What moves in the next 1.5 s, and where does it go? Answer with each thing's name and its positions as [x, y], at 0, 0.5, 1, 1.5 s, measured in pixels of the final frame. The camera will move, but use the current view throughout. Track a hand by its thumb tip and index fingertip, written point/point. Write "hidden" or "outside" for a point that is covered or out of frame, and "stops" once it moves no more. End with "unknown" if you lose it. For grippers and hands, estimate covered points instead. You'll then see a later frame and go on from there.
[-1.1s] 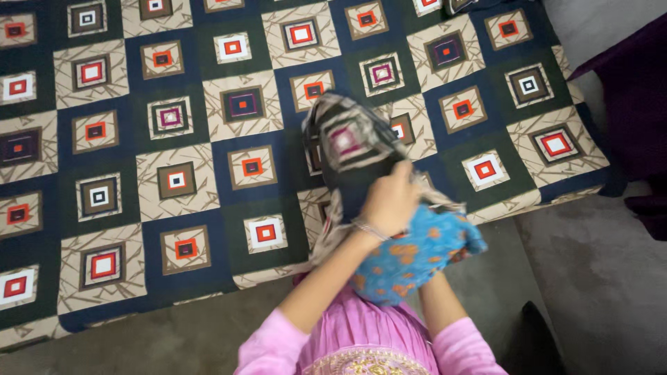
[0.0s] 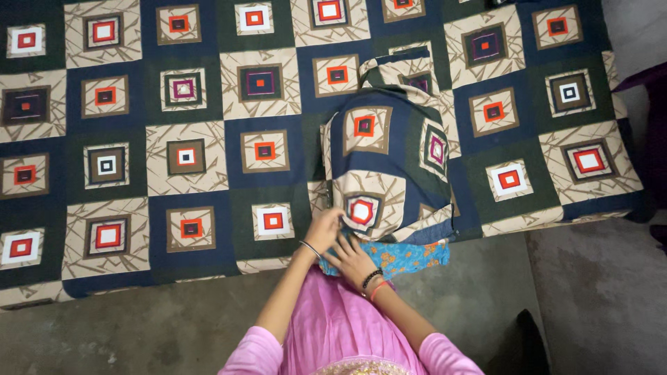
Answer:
checkered patterned pillowcase: [390, 156] [391, 140] [396, 147] [380, 152]
blue and orange floral pillow: [401, 256] [397, 222] [402, 225] [397, 243]
left hand: [335, 218]/[341, 212] [347, 212]/[337, 182] [358, 211]/[354, 201] [338, 205]/[345, 211]
right hand: [336, 269]/[324, 255] [408, 233]/[407, 221] [411, 241]/[407, 227] [361, 268]/[348, 233]

